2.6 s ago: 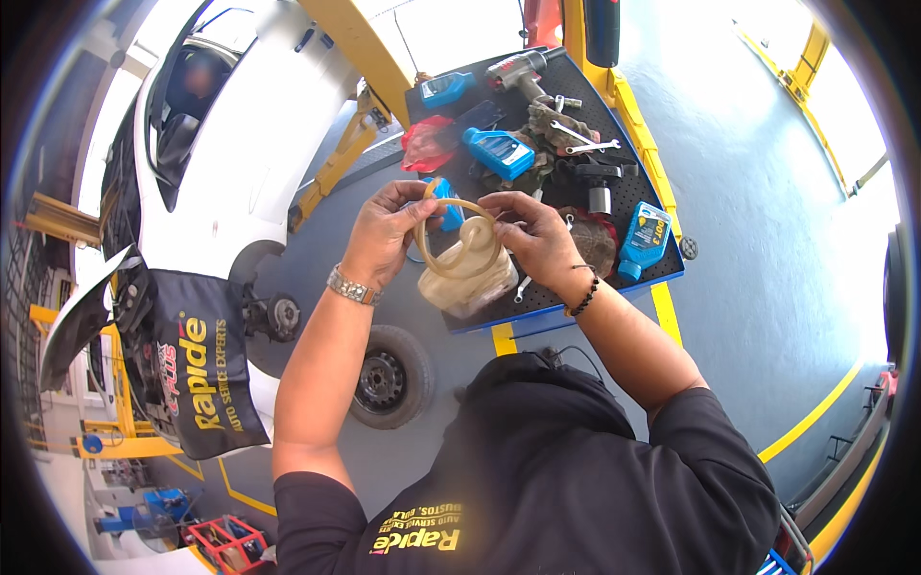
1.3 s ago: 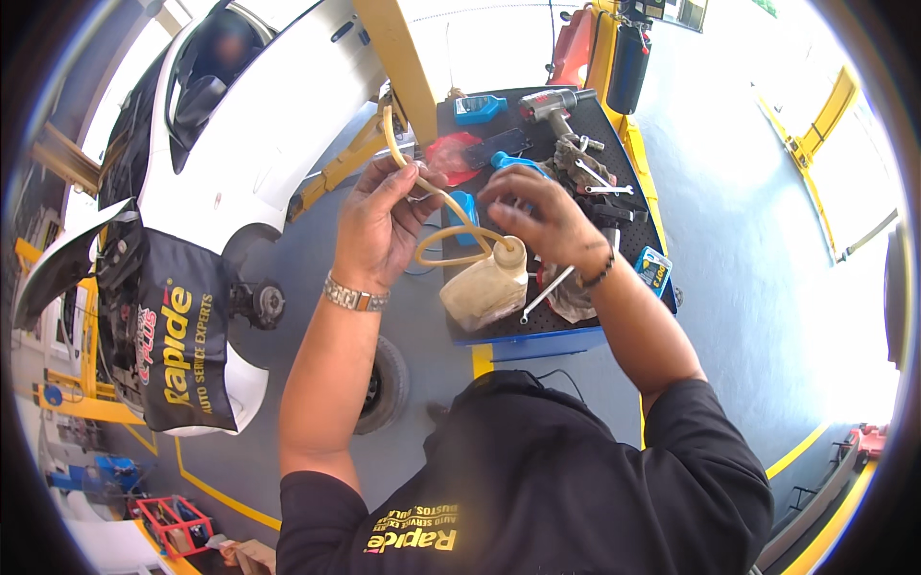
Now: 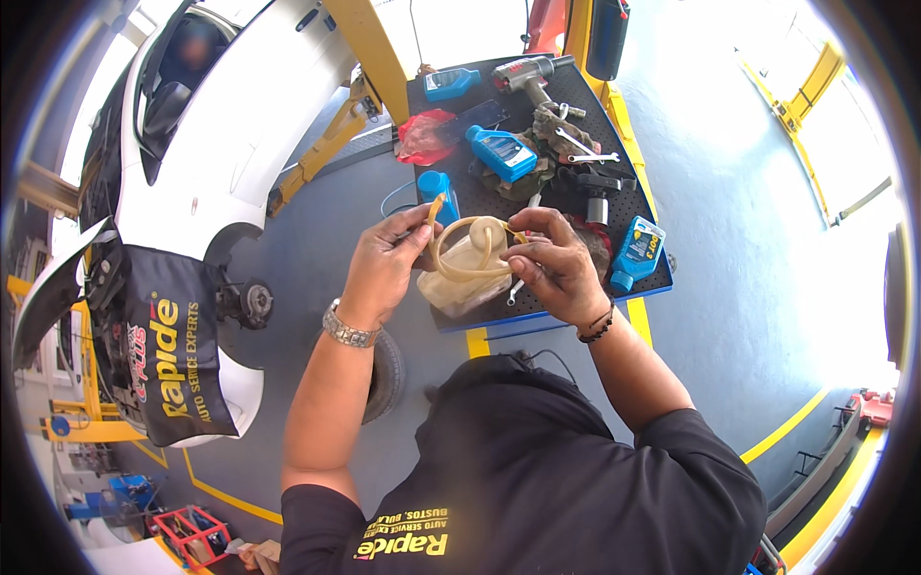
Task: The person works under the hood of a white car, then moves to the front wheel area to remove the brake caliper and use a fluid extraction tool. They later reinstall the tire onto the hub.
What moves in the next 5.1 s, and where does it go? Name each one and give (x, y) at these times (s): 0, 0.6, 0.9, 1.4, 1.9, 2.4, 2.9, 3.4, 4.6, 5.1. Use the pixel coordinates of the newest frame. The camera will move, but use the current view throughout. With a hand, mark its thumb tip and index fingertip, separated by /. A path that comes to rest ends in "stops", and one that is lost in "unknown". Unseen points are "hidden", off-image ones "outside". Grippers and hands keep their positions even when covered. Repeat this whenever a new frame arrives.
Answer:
yellowish rubber hose of bleeder bottle: (466, 244) (452, 227) (450, 239) (362, 267) (422, 275) (500, 206) (467, 230) (468, 250) stops
left hand: (428, 226)/(433, 213) (385, 224)/(387, 204) (394, 228)/(398, 206) (300, 261)/(298, 239) (380, 233)/(379, 204) (455, 253)/(444, 226) (436, 227)/(436, 199) (431, 221)/(436, 209) (444, 219)/(422, 213) (455, 232)/(445, 224)
right hand: (506, 280)/(505, 255) (526, 225)/(508, 216) (522, 235)/(508, 225) (519, 251)/(506, 216) (472, 326)/(482, 251) (533, 169)/(514, 156) (472, 188)/(457, 184) (466, 336)/(477, 316) (458, 205)/(442, 214) (452, 211)/(455, 224)

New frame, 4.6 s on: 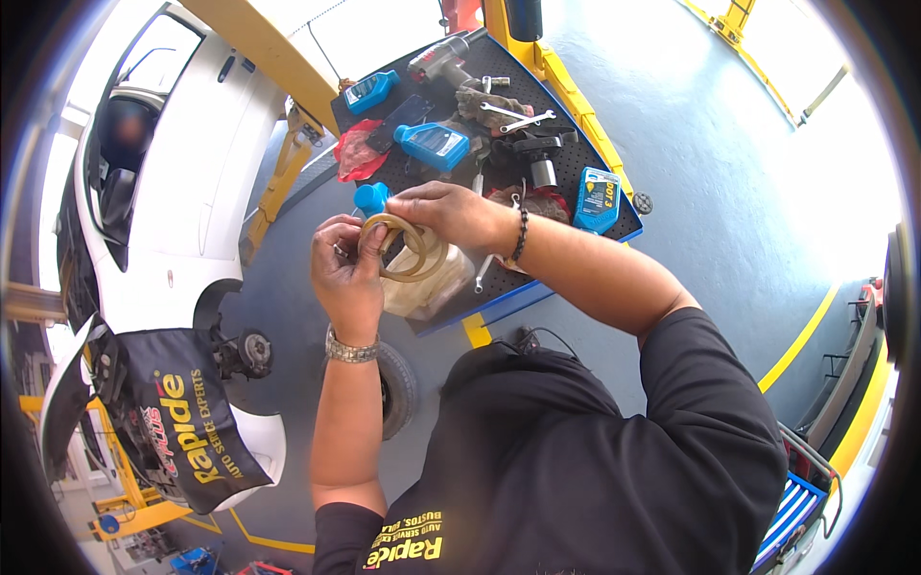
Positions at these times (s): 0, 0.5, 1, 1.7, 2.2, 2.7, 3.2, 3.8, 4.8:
yellowish rubber hose of bleeder bottle: (403, 246) (406, 251) (396, 222) (412, 234) (415, 249) (417, 246) (417, 246) hidden hidden
car tire on black steel rim: (386, 391) (386, 391) (386, 391) (386, 391) (386, 391) (386, 391) (386, 391) (386, 391) (312, 395)
left hand: (381, 230)/(358, 231) (394, 241)/(380, 236) (354, 250)/(341, 252) (386, 212)/(376, 197) (410, 248)/(371, 217) (383, 378)/(346, 361) (492, 530)/(506, 527) (441, 515)/(465, 497) (372, 411)/(380, 424)
right hand: (389, 213)/(381, 225) (385, 221)/(395, 231) (411, 196)/(418, 203) (408, 204)/(393, 177) (416, 215)/(401, 190) (525, 300)/(499, 271) (575, 385)/(585, 395) (455, 316)/(476, 309) (364, 376)/(366, 369)

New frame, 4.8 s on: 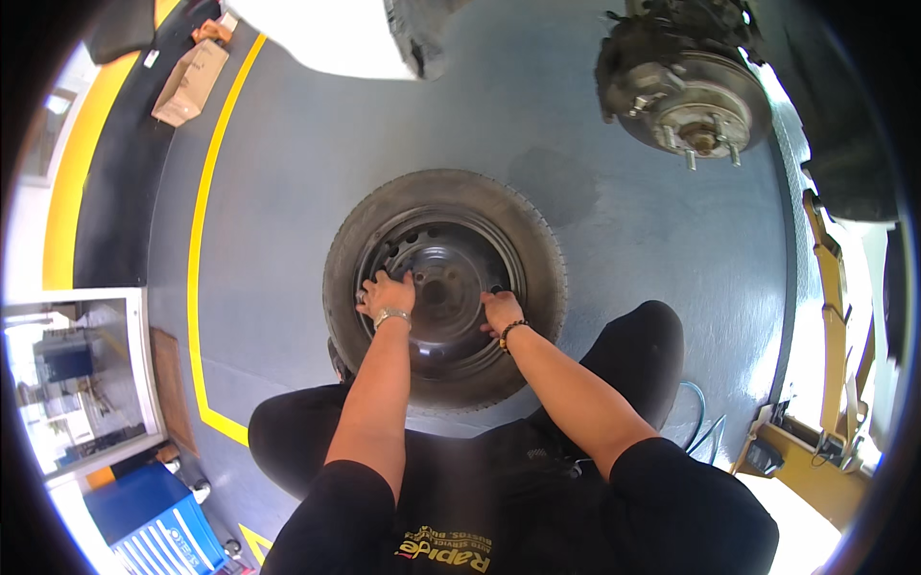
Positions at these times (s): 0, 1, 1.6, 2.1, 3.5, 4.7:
car tire on black steel rim: (443, 290) (548, 342) (714, 183) (687, 134) (696, 116) (694, 118)
left hand: (399, 277)/(370, 277) (486, 375)/(465, 365) (650, 156)/(613, 136) (633, 94)/(600, 79) (466, 26)/(369, 6) (474, 116)/(380, 121)
right hand: (477, 296)/(492, 292) (589, 365)/(578, 359) (733, 215)/(710, 206) (707, 170)/(676, 165) (757, 209)/(745, 190) (780, 179)/(788, 182)

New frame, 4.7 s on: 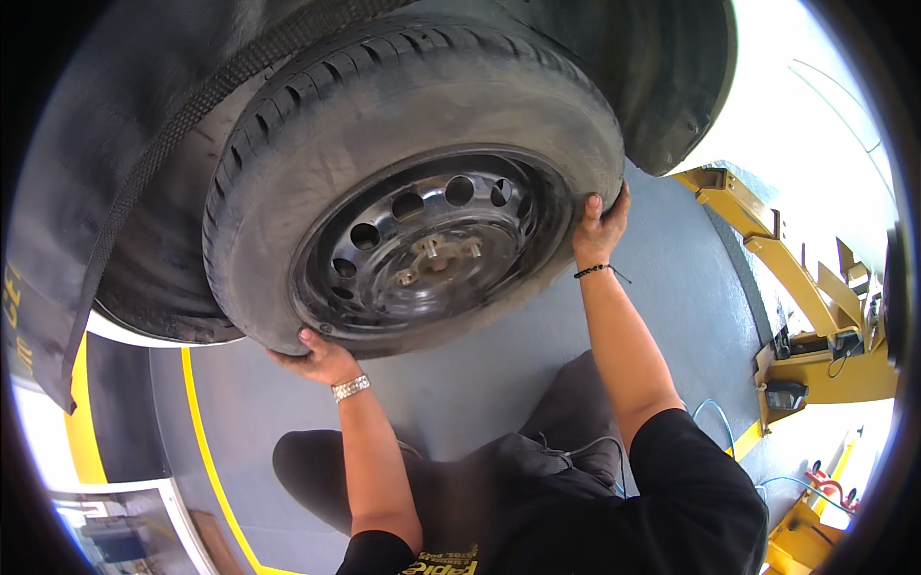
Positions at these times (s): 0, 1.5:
car tire on black steel rim: (429, 241) (397, 256)
left hand: (301, 327)/(263, 342) (638, 226)/(648, 210)
right hand: (590, 194)/(622, 175) (400, 321)/(392, 344)

